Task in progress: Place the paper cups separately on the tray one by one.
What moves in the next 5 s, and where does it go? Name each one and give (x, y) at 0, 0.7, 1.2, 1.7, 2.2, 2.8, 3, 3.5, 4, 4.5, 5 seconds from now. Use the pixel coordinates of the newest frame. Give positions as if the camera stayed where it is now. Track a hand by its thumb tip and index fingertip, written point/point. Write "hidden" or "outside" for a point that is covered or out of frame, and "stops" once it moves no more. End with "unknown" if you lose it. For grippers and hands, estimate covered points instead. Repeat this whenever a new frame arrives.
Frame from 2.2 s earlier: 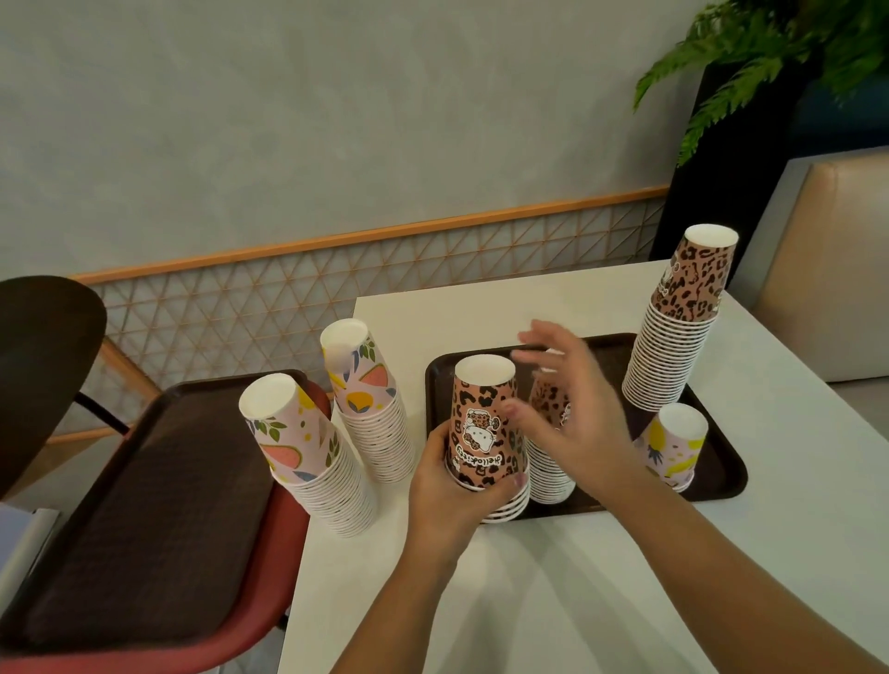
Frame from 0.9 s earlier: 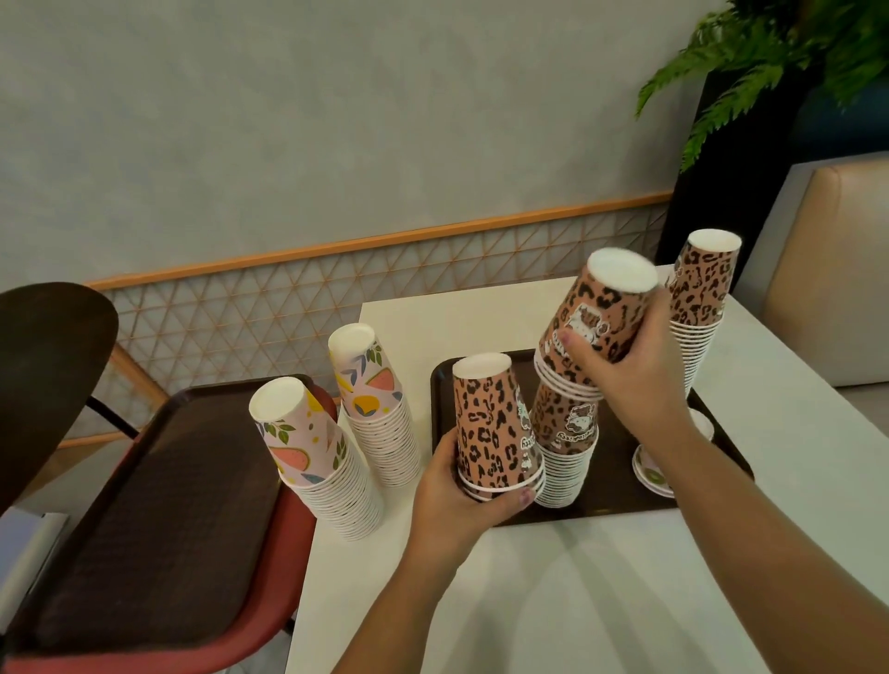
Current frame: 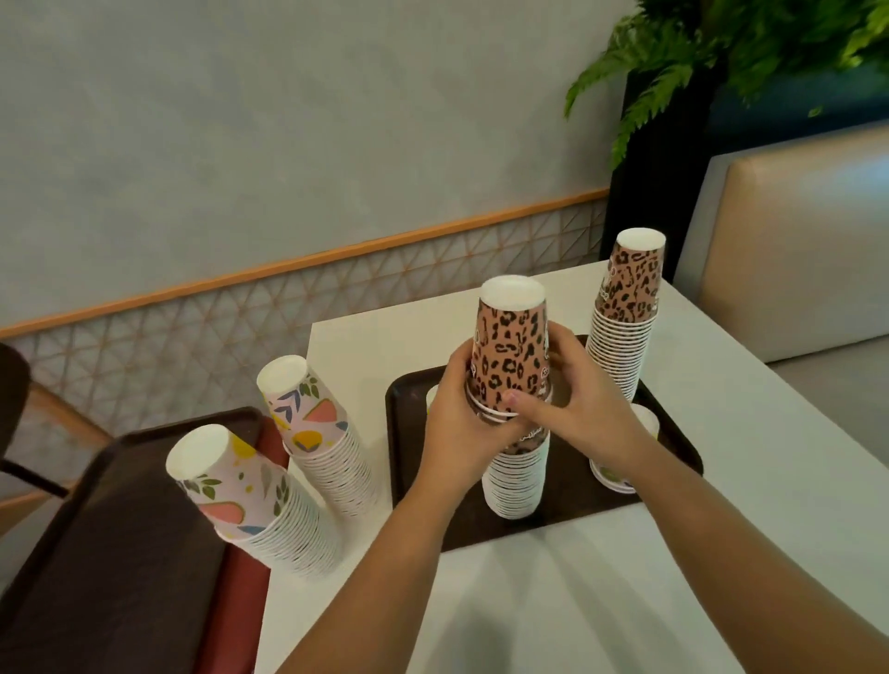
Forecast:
short stack of leopard-print paper cups: (510, 352) (516, 394) stops
stack of pink fruit-print paper cups: (318, 436) (318, 436) (318, 436) (308, 413) (345, 415) (347, 388) (356, 380) (410, 453) (550, 464) (656, 446) (636, 466)
left hand: (542, 413)/(495, 338) (519, 456)/(473, 388) (338, 445)/(265, 391) (351, 433)/(278, 409) (378, 450)/(327, 435) (382, 436)/(324, 419) (403, 442)/(335, 420) (454, 581)/(406, 486) (613, 604)/(544, 494) (728, 564)/(632, 475) (725, 562)/(625, 477)
right hand: (496, 398)/(523, 319) (498, 431)/(531, 353) (387, 421)/(406, 369) (282, 418)/(302, 344) (313, 439)/(334, 381) (314, 412)/(341, 353) (313, 410)/(343, 348) (354, 497)/(386, 415) (530, 491)/(548, 397) (664, 443)/(663, 360) (656, 418)/(669, 348)

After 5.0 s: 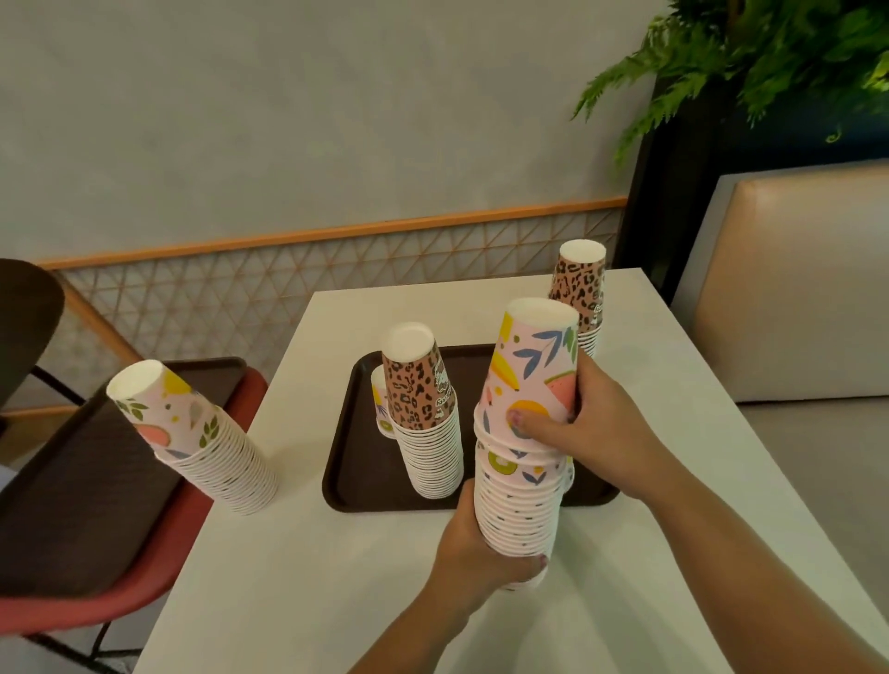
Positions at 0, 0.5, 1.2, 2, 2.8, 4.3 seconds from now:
stack of pink fruit-print paper cups: (522, 466) (491, 459) (504, 452) (507, 494) (500, 465) (500, 474)
few nested pink fruit-print cups: (529, 375) (596, 350) (558, 457) (558, 457) hidden hidden
few nested pink fruit-print cups: hidden hidden hidden (554, 362) (551, 445) (551, 445)
left hand: (558, 564)/(509, 473) (529, 561)/(484, 472) (539, 555)/(490, 467) (544, 559)/(495, 469) (540, 542)/(488, 461) (537, 541)/(492, 470)
right hand: (504, 418)/(525, 355) (556, 367)/(599, 337) (523, 379)/(530, 339) (552, 339)/(553, 323) (543, 380)/(573, 351) (546, 374)/(586, 340)

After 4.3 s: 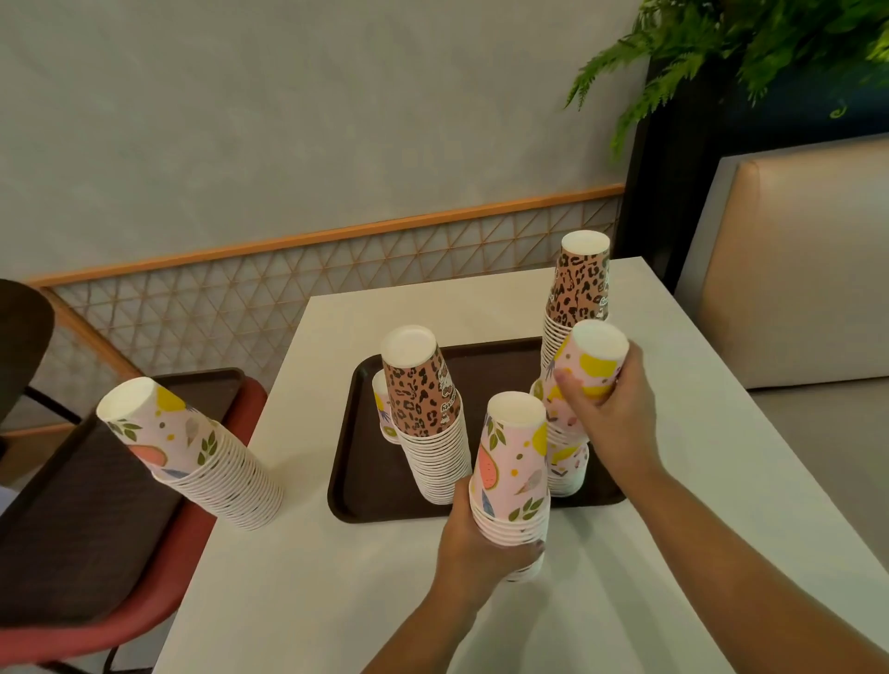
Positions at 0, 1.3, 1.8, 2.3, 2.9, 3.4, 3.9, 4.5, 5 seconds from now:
stack of pink fruit-print paper cups: (511, 479) (513, 509) (508, 490) (504, 475) (523, 521) (512, 480) (506, 470) (517, 461) (520, 475)
few nested pink fruit-print cups: (583, 378) hidden (565, 445) hidden hidden hidden hidden hidden hidden
few nested pink fruit-print cups: hidden (543, 402) (574, 367) (555, 424) (555, 424) (555, 424) hidden hidden hidden
few nested pink fruit-print cups: hidden hidden hidden hidden (522, 434) (580, 336) (563, 396) (563, 396) hidden
few nested pink fruit-print cups: hidden hidden hidden hidden hidden hidden hidden (509, 439) (555, 354)
left hand: (554, 549)/(502, 475) (553, 560)/(504, 487) (555, 553)/(501, 478) (552, 540)/(500, 467) (567, 546)/(512, 459) (554, 540)/(507, 472) (546, 527)/(501, 458) (556, 521)/(508, 439) (563, 539)/(514, 466)
right hand: (554, 373)/(593, 335) (534, 369)/(562, 329) (553, 350)/(598, 299) (499, 423)/(525, 345) (501, 414)/(529, 376) (556, 326)/(604, 283) (529, 375)/(571, 315) (482, 418)/(510, 376) (557, 313)/(588, 292)

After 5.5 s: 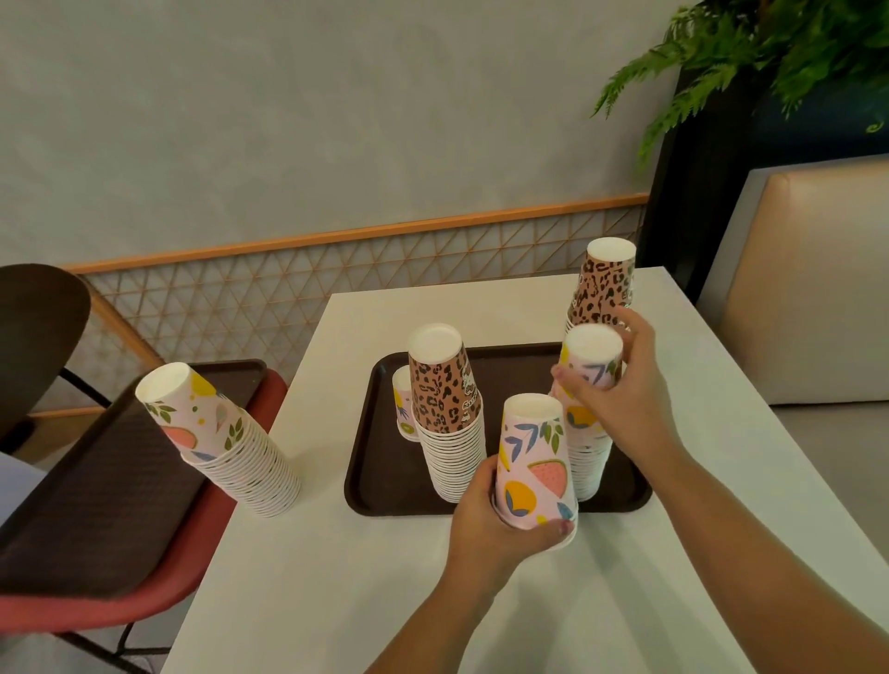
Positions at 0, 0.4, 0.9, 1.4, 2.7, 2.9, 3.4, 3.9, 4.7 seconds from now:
stack of pink fruit-print paper cups: (535, 468) (556, 349) (592, 311) (586, 364) (574, 364) stops
stack of pink fruit-print paper cups: (218, 439) (218, 439) (218, 439) (218, 439) (218, 439) (218, 439) (213, 439) (231, 418) (274, 399)
few nested pink fruit-print cups: (588, 378) (634, 380) (634, 380) hidden hidden hidden hidden hidden hidden
left hand: (570, 529)/(528, 463) (601, 424)/(547, 348) (635, 373)/(579, 312) (619, 417)/(578, 359) (231, 508)/(168, 455) (219, 506)/(153, 456) (242, 487)/(206, 438) (263, 488)/(236, 414) (278, 486)/(294, 423)
right hand: (552, 370)/(609, 306) (627, 329)/(613, 301) (584, 343)/(607, 288) (576, 394)/(599, 343) (261, 504)/(286, 419) (240, 508)/(268, 425) (193, 462)/(230, 386) (178, 442)/(229, 389) (227, 388)/(281, 348)

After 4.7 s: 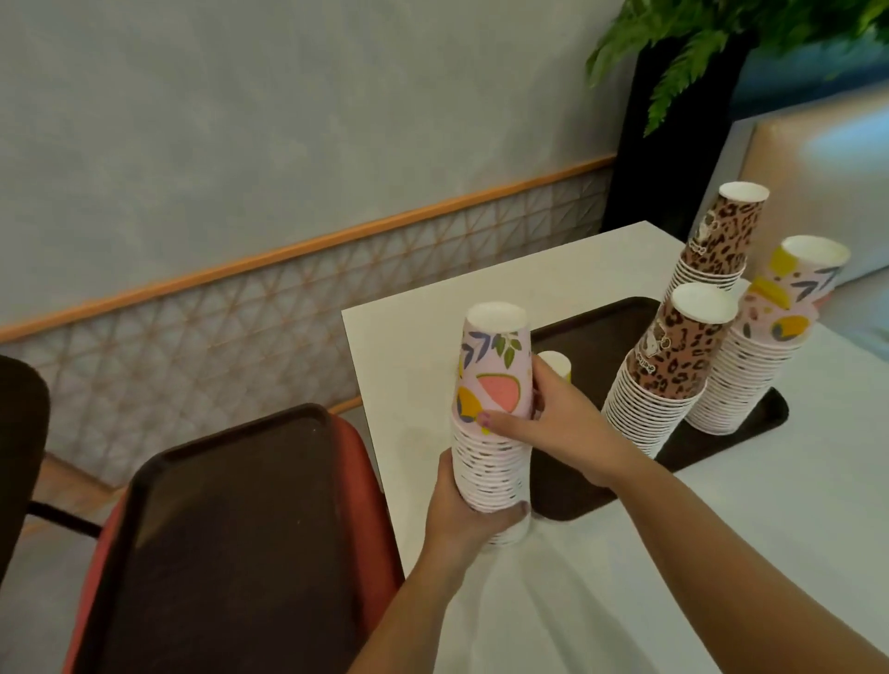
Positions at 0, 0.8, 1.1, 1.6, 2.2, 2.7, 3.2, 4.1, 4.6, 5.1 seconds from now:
stack of pink fruit-print paper cups: (492, 420) (488, 432) (483, 404) (472, 401) (483, 405) (485, 436) (482, 418) (486, 444) (486, 445) (482, 426)
few nested pink fruit-print cups: hidden (498, 319) (584, 234) (547, 365) (543, 397) (543, 397) (543, 397) hidden hidden hidden
few nested pink fruit-print cups: hidden hidden hidden hidden (484, 358) (532, 306) (557, 327) (544, 389) stops
few nested pink fruit-print cups: hidden hidden hidden hidden hidden hidden hidden (493, 370) (517, 329) (559, 306)
left hand: (533, 515)/(482, 446) (521, 485)/(481, 424) (514, 484)/(473, 426) (504, 479)/(461, 423) (517, 484)/(473, 425) (517, 495)/(475, 435) (516, 482)/(474, 428) stops
right hand: (473, 418)/(486, 358) (483, 338)/(495, 305) (555, 250)/(577, 230) (530, 376)/(568, 338) (464, 376)/(480, 330) (517, 303)/(526, 284) (531, 335)/(574, 303) (474, 369)/(489, 329) (512, 309)/(518, 296) (539, 302)/(578, 274)

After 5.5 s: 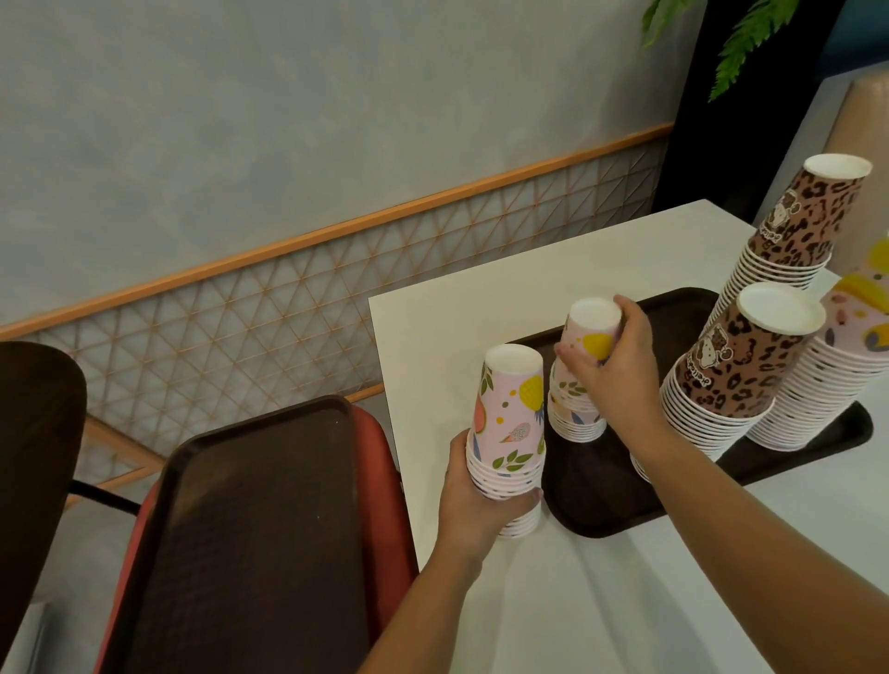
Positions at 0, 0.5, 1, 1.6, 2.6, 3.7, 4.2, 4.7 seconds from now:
stack of pink fruit-print paper cups: (507, 438) (516, 440) (517, 467) (512, 439) (525, 489) (518, 444) (524, 442) (528, 463)
few nested pink fruit-print cups: hidden (519, 410) (550, 347) (590, 350) (602, 343) hidden hidden hidden
few nested pink fruit-print cups: hidden hidden hidden hidden (538, 392) (591, 353) (591, 353) hidden
few nested pink fruit-print cups: hidden hidden hidden hidden hidden hidden (522, 422) (567, 320)
left hand: (550, 502)/(499, 432) (556, 503)/(508, 431) (553, 505)/(509, 437) (550, 496)/(504, 430) (565, 499)/(517, 437) (557, 490)/(506, 431) (568, 497)/(509, 424) (563, 501)/(514, 441)
right hand: (560, 342)/(611, 294) (500, 410)/(512, 349) (545, 326)/(570, 286) (580, 328)/(624, 273) (522, 398)/(539, 349) (561, 347)/(601, 291) (496, 438)/(515, 376) (546, 330)/(574, 293)

